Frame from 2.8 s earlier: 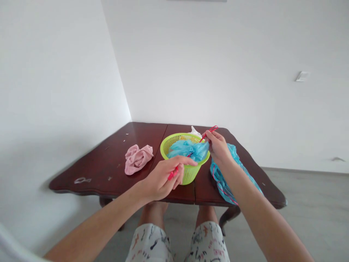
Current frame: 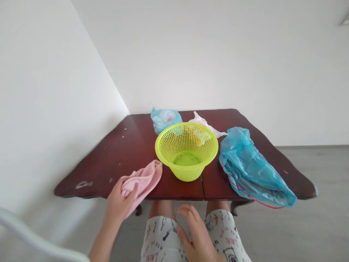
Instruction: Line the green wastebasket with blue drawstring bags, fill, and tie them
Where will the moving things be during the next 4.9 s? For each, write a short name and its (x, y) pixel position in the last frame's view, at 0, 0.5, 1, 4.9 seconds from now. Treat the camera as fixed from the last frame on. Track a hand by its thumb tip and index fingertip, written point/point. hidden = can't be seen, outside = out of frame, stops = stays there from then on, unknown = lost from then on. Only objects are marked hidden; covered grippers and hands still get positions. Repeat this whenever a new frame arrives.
pink cloth: (142, 183) (179, 224) (227, 193) (124, 159)
right hand: (180, 229)/(176, 216) (174, 247)/(192, 201) (208, 195)/(260, 156) (165, 224)/(164, 192)

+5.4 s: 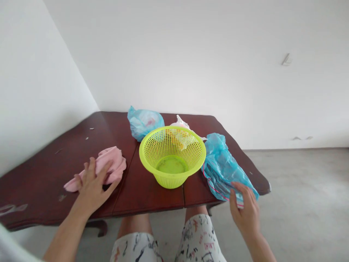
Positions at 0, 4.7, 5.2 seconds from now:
pink cloth: (104, 167) (108, 182) (108, 182)
blue bag with red drawstring: (225, 169) (175, 148) (179, 149)
left hand: (117, 172)/(113, 164) (170, 142)/(172, 131) (166, 133)/(165, 129)

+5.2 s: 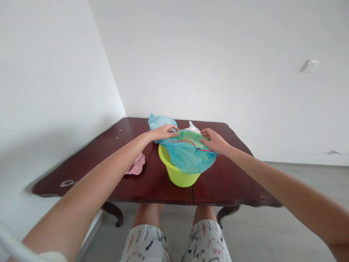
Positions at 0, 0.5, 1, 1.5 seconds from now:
left hand: (180, 135)/(179, 132) (160, 156)/(160, 155) (185, 176)/(177, 161) (181, 158)/(186, 154)
right hand: (200, 139)/(199, 133) (216, 161)/(213, 157) (212, 165)/(208, 154) (207, 154)/(208, 155)

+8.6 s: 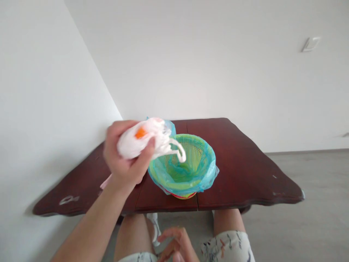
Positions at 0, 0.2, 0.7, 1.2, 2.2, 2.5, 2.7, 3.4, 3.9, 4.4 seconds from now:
blue bag with red drawstring: (184, 166) (184, 166) (184, 166) (181, 165) (182, 161) (184, 152) (182, 150) (187, 160) (185, 166) (187, 174)
right hand: (175, 259)/(161, 239) (184, 245)/(173, 232) (220, 200)/(223, 188) (208, 184)/(203, 186) (222, 147)/(220, 149) (216, 125)/(214, 127) (220, 120)/(220, 119) (231, 136)/(233, 125) (221, 153)/(226, 145) (225, 157)/(230, 155)

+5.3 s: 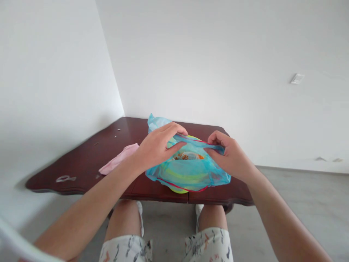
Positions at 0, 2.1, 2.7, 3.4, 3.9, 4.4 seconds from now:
blue bag with red drawstring: (188, 163) (190, 155) (187, 145) (192, 148) (189, 147) (193, 138)
left hand: (183, 143)/(185, 135) (131, 169)/(135, 175) (150, 140)/(152, 121) (144, 127)/(155, 122) (183, 79)/(185, 91) (182, 35)/(192, 46)

